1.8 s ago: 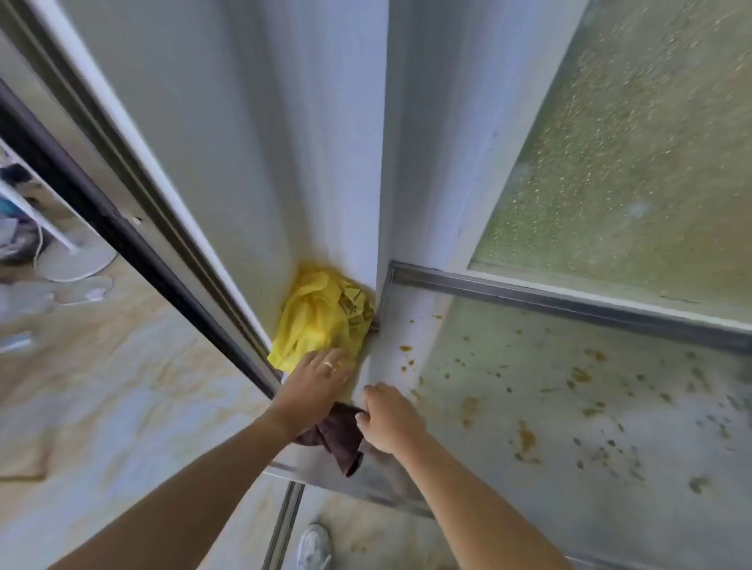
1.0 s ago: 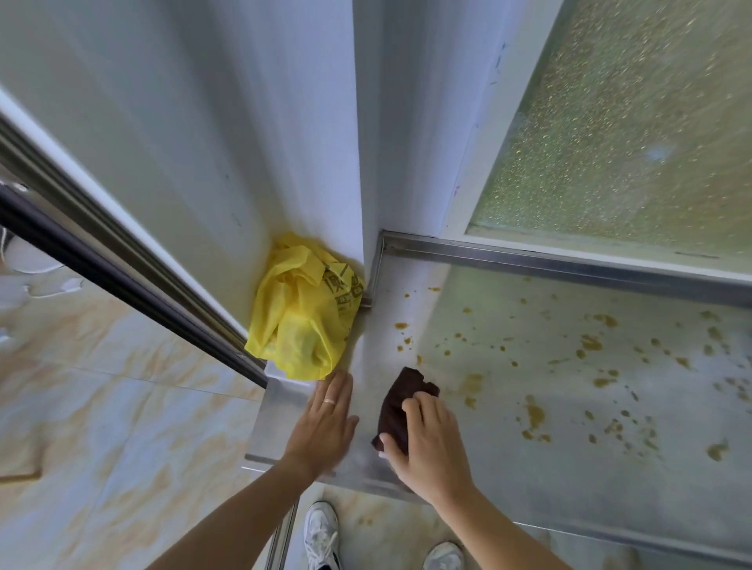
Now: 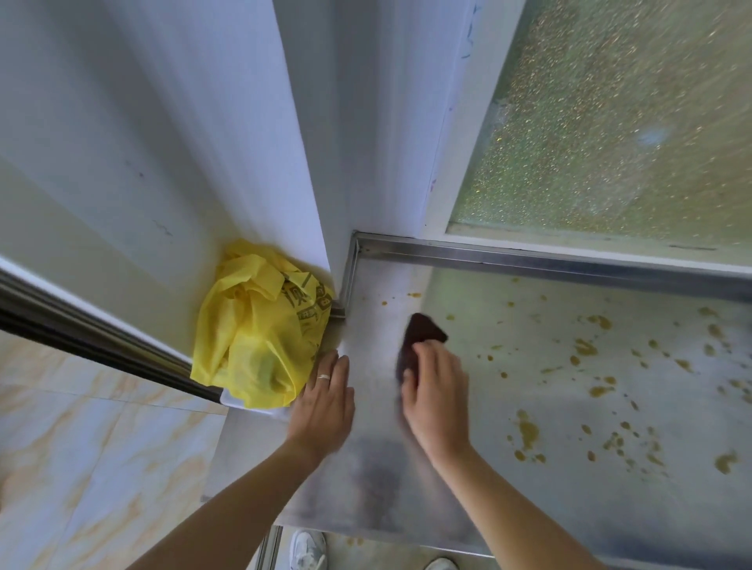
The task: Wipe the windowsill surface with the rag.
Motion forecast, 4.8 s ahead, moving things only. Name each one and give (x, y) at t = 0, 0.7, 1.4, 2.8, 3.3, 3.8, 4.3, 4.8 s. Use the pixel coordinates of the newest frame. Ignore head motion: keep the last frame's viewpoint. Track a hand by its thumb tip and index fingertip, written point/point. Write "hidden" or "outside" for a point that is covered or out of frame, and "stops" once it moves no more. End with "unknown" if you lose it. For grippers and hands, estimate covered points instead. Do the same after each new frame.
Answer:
dark brown rag: (417, 341) (380, 303) (457, 282) (534, 325) (428, 408) (498, 368) (446, 389) (529, 405)
left hand: (346, 388)/(342, 363) (352, 348)/(341, 328) (368, 354)/(371, 334) (394, 387)/(389, 350) (381, 410)/(379, 373) (383, 415)/(380, 376) (376, 423)/(375, 390) (462, 404)/(459, 384)
right hand: (412, 374)/(420, 353) (368, 330)/(369, 300) (446, 304)/(453, 279) (541, 344)/(542, 319) (413, 428)/(414, 388) (510, 381)/(512, 362) (440, 405)/(430, 378) (526, 428)/(528, 396)

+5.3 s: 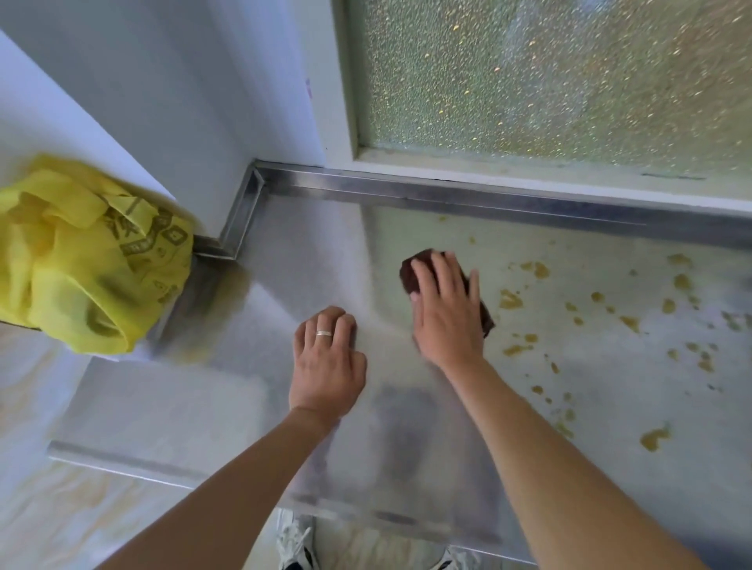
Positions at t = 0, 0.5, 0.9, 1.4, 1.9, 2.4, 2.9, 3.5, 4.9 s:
dark brown rag: (435, 282) (417, 398) (457, 288) (418, 272) (438, 221) (591, 281) (497, 344) (523, 396) (632, 364)
left hand: (349, 355)/(349, 333) (349, 348)/(352, 338) (360, 336)/(366, 318) (362, 271)/(366, 258) (365, 277)/(365, 258) (376, 284)/(376, 266) (423, 359)/(418, 320) (442, 394)/(431, 351) (469, 394)/(460, 354)
right hand: (421, 293)/(422, 263) (400, 419)/(398, 374) (437, 301)/(441, 267) (393, 279)/(396, 251) (423, 229)/(425, 204) (599, 287)/(603, 272) (475, 361)/(470, 326) (510, 413)/(515, 377) (641, 377)/(651, 347)

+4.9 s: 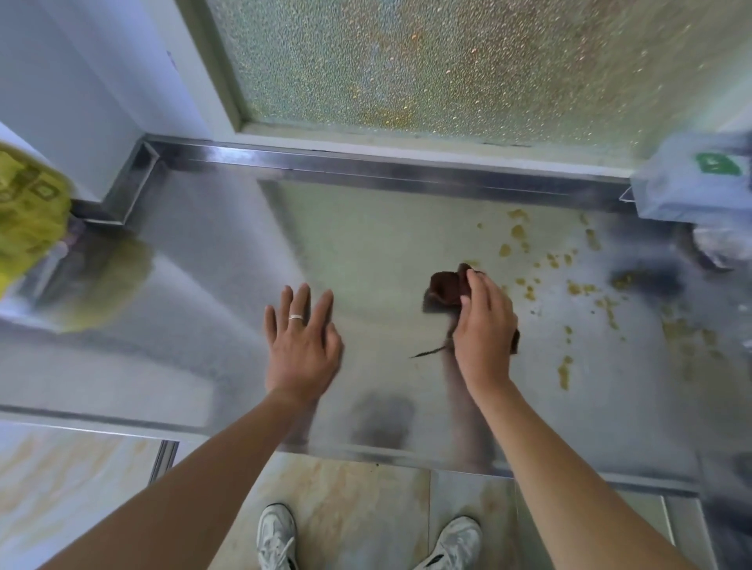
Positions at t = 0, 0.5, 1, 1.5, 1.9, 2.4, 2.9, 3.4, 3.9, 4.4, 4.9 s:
dark brown rag: (463, 294) (423, 332) (548, 288) (465, 300) (487, 232) (559, 232) (478, 290) (551, 222) (606, 239) (555, 345) (586, 283)
left hand: (327, 327)/(325, 296) (328, 327)/(326, 295) (348, 327)/(353, 311) (408, 270)/(408, 242) (411, 274)/(408, 239) (412, 274)/(407, 239) (415, 278)/(412, 255) (475, 254)/(467, 219) (478, 251)/(472, 218) (488, 291)/(481, 265) (489, 309)/(483, 272)
right hand: (469, 303)/(477, 278) (390, 340)/(380, 308) (530, 282)/(523, 262) (432, 310)/(429, 279) (461, 234)/(460, 213) (549, 234)/(543, 215) (450, 301)/(450, 271) (531, 222)/(531, 201) (593, 242)/(591, 224) (524, 356)/(529, 325) (567, 282)/(569, 258)

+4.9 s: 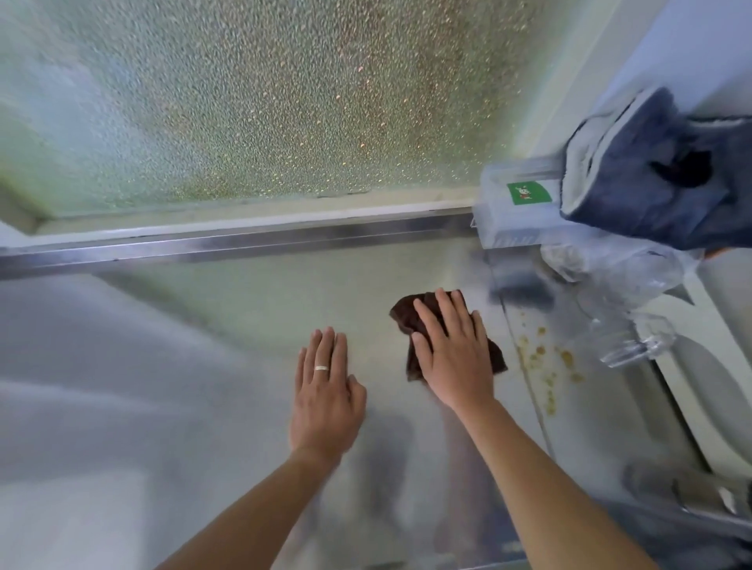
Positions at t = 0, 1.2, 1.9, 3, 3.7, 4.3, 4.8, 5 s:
dark brown rag: (442, 329) (471, 372) (570, 406) (527, 397) (530, 420) (523, 291) (495, 335) (481, 353)
left hand: (347, 379)/(335, 339) (388, 391)/(383, 352) (391, 395)/(388, 359) (452, 394)/(454, 352) (449, 396)/(452, 359) (449, 357)/(451, 319) (439, 351)/(436, 327) (427, 341)/(430, 325)
right hand: (421, 333)/(424, 303) (446, 370)/(452, 338) (580, 423)/(581, 397) (506, 403)/(495, 368) (508, 422)/(512, 384) (499, 286)/(511, 261) (473, 333)/(458, 312) (516, 331)/(503, 313)

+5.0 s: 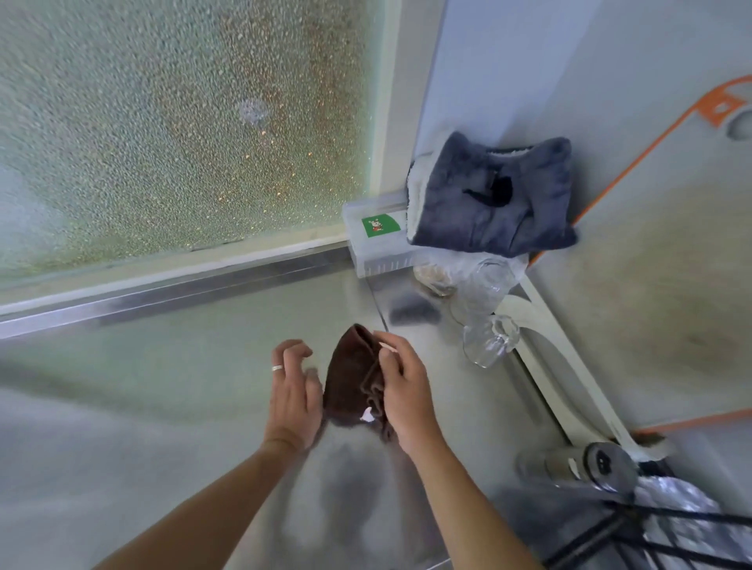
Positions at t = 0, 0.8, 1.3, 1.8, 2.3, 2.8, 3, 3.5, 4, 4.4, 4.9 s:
dark brown rag: (356, 378) (351, 300) (314, 336) (411, 443) (389, 426) (461, 468) (477, 473) (361, 393) (232, 357) (202, 449) (256, 324)
left hand: (308, 376)/(311, 359) (282, 373)/(272, 346) (268, 371)/(273, 355) (301, 440)/(306, 419) (313, 448)/(308, 422) (304, 460)/(307, 425) (303, 464)/(307, 424) (156, 424)/(164, 384) (150, 420)/(161, 382) (106, 426)/(117, 403) (75, 429)/(75, 384)
right hand: (385, 351)/(372, 336) (321, 301)/(337, 275) (286, 353)/(281, 324) (401, 445)/(388, 418) (356, 435)/(361, 398) (437, 466)/(443, 428) (456, 475)/(471, 440) (330, 401)/(343, 366) (217, 372)/(198, 344) (213, 445)/(189, 417) (220, 327)/(242, 302)

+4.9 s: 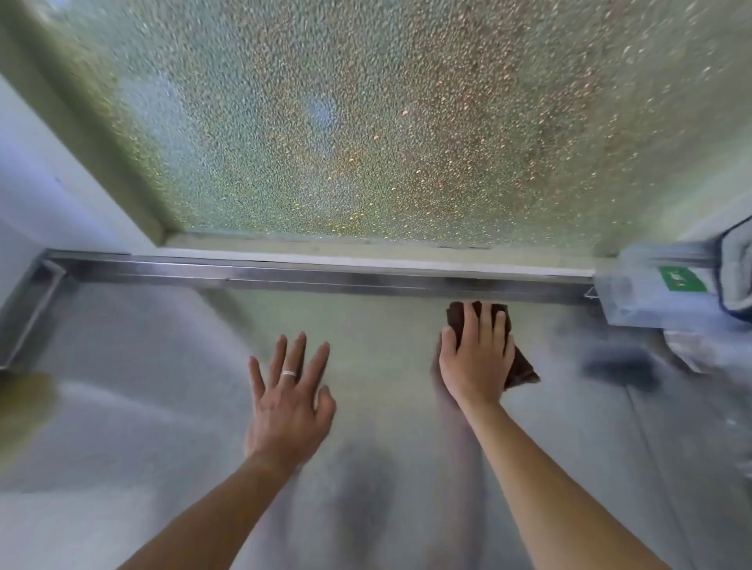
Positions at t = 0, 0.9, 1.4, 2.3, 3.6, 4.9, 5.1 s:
dark brown rag: (485, 338) (365, 446) (483, 434) (441, 431) (225, 375) (106, 306) (90, 351)
left hand: (321, 389)/(321, 345) (303, 391)/(311, 364) (296, 464)/(299, 415) (244, 440)/(253, 406) (178, 376)/(180, 349) (76, 371)/(66, 334) (48, 389)/(45, 350)
right hand: (451, 331)/(468, 310) (347, 476)/(318, 440) (469, 440)/(466, 397) (432, 456)/(440, 411) (237, 375)/(202, 367) (104, 321)/(93, 299) (93, 361)/(73, 344)

